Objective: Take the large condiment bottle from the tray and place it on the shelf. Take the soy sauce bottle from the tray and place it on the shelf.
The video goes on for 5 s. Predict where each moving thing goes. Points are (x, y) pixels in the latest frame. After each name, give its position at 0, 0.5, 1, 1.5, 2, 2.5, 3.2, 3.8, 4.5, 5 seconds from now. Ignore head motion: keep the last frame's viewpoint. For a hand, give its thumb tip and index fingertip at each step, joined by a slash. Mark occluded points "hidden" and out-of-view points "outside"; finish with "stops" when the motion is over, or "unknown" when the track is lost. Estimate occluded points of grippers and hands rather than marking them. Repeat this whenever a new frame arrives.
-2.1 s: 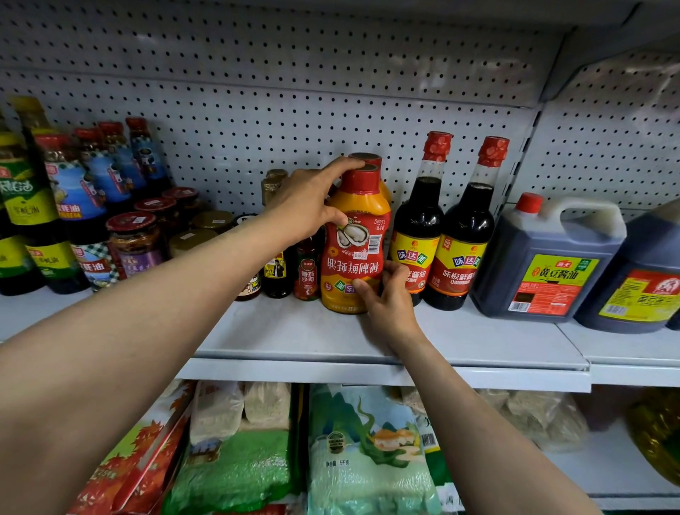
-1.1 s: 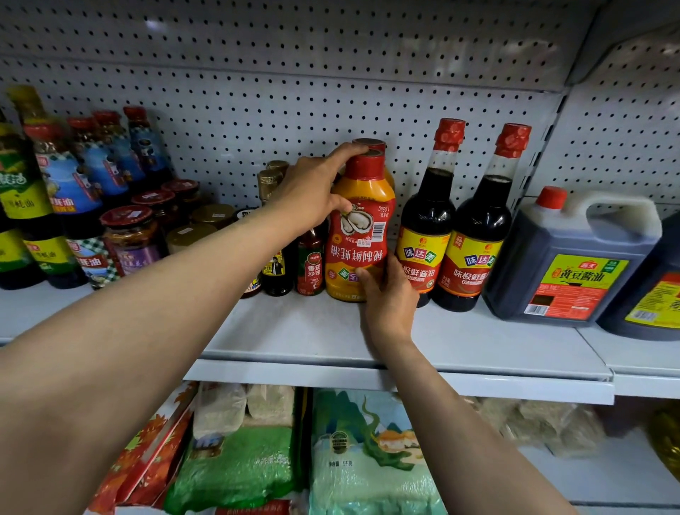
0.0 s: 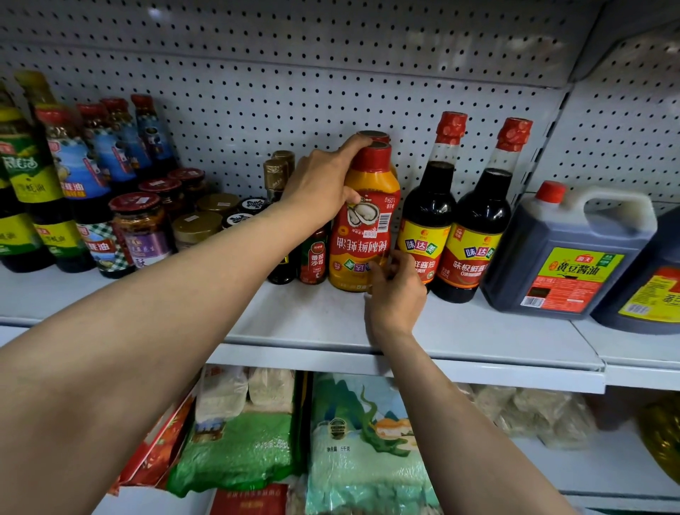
orange oyster sauce bottle: (362, 222) (364, 221) (364, 221) (365, 220) (366, 218) (368, 205) stops
left hand: (357, 194)/(366, 136) (359, 194)/(367, 135) (359, 195)/(365, 137) (358, 193)/(366, 135) (343, 195)/(338, 107) (235, 301)/(226, 249) outside/(136, 482) outside outside outside
right hand: (373, 259)/(390, 254) (362, 257)/(389, 255) (361, 253)/(394, 257) (363, 252)/(394, 256) (366, 253)/(394, 257) (327, 321)/(361, 296) outside/(230, 511) outside outside outside

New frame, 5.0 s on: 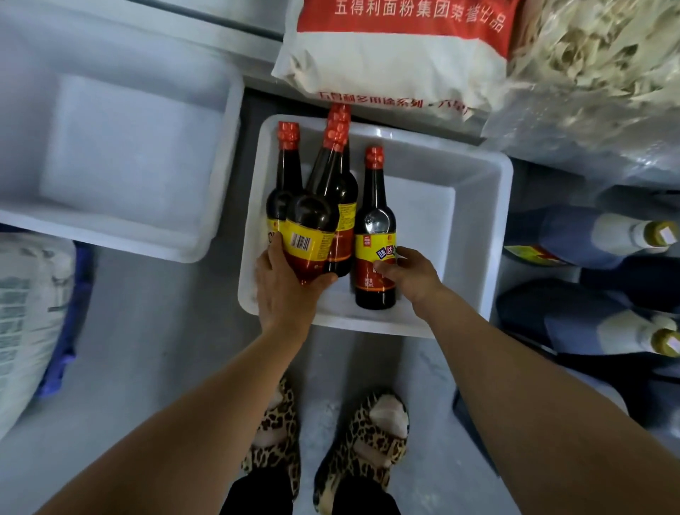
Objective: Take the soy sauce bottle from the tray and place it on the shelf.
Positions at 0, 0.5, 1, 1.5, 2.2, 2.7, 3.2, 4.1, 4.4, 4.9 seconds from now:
red-capped soy sauce bottle: (311, 221) (310, 225) (246, 259) hidden hidden hidden hidden hidden hidden hidden
red-capped soy sauce bottle: (375, 239) (377, 243) (455, 290) hidden hidden hidden hidden hidden hidden hidden
left hand: (334, 276)/(279, 233) (330, 274)/(290, 237) (311, 332)/(274, 300) unknown
right hand: (374, 267)/(396, 252) (360, 274)/(373, 265) (426, 326)/(431, 320) unknown

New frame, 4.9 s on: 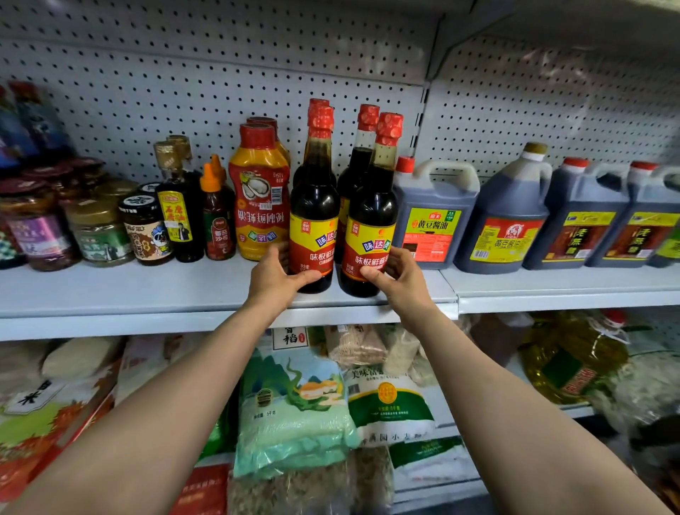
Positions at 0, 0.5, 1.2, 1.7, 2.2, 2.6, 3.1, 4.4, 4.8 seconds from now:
red-capped soy sauce bottle: (313, 212) (313, 206) (313, 202) (313, 196) (313, 191) (311, 190) (311, 203) stops
red-capped soy sauce bottle: (370, 218) (364, 211) (364, 207) (359, 202) (354, 193) (352, 193) (349, 204) stops
left hand: (321, 272)/(290, 243) (318, 267)/(290, 240) (321, 264)/(290, 243) (320, 254)/(296, 242) (321, 244)/(297, 244) (316, 239)/(286, 244) (305, 272)/(283, 270) outside outside
right hand: (362, 271)/(381, 252) (356, 263)/(377, 247) (360, 266)/(376, 245) (354, 258)/(373, 239) (346, 240)/(359, 231) (347, 241)/(362, 231) (358, 286)/(382, 266) outside outside

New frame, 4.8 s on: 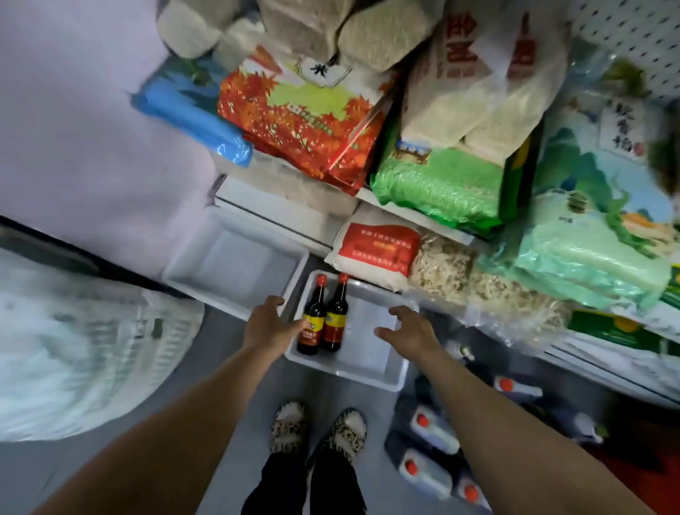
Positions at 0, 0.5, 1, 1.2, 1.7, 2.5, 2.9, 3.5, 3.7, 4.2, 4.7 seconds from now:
red-capped soy sauce bottle: (312, 321) (314, 313) (316, 315) (317, 315) (319, 319) (325, 336) (366, 327) outside hidden hidden outside
red-capped soy sauce bottle: (335, 317) (335, 317) (337, 313) (339, 313) (349, 315) (360, 344) (421, 342) outside hidden hidden outside
left hand: (306, 322)/(283, 304) (319, 329)/(307, 326) (316, 328)/(308, 323) (318, 328)/(303, 319) (324, 336)/(311, 324) (343, 349)/(328, 350) (393, 365)/(377, 342) outside unknown
right hand: (374, 329)/(391, 311) (344, 331)/(354, 324) (332, 320)/(347, 315) (333, 318)/(347, 313) (344, 333)/(357, 319) (351, 360)/(360, 357) (404, 373)/(412, 361) outside outside outside outside

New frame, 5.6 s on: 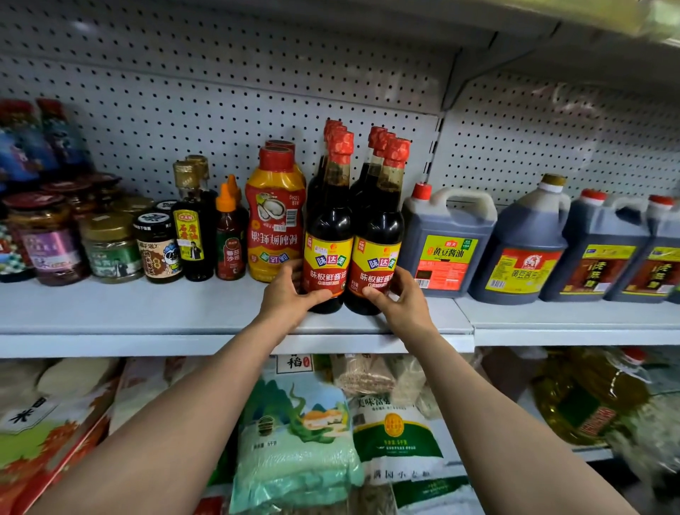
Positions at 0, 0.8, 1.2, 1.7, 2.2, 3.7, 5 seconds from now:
red-capped soy sauce bottle: (328, 234) (330, 230) (330, 226) (329, 225) (331, 220) (329, 216) (334, 222)
red-capped soy sauce bottle: (376, 238) (374, 231) (374, 231) (374, 230) (374, 224) (371, 221) (376, 225)
left hand: (331, 292)/(304, 261) (330, 287)/(305, 258) (332, 281)/(306, 257) (332, 281)/(308, 267) (333, 270)/(309, 273) (330, 263)/(311, 271) (342, 289)/(312, 283)
right hand: (364, 289)/(386, 268) (362, 283)/(380, 263) (359, 281)/(375, 262) (362, 280)/(382, 264) (362, 273)/(377, 260) (364, 266)/(377, 254) (391, 305)/(409, 280)

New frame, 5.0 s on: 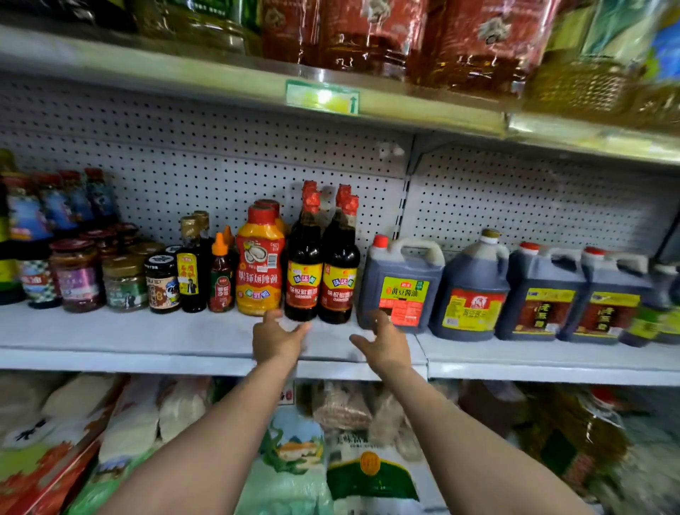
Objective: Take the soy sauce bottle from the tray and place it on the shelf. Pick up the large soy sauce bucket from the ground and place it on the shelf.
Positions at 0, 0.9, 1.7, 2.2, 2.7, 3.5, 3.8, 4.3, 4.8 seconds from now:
left hand: (308, 322)/(285, 316) outside outside outside outside outside outside outside outside
right hand: (350, 336)/(369, 316) outside/(417, 502) outside outside outside outside outside outside outside

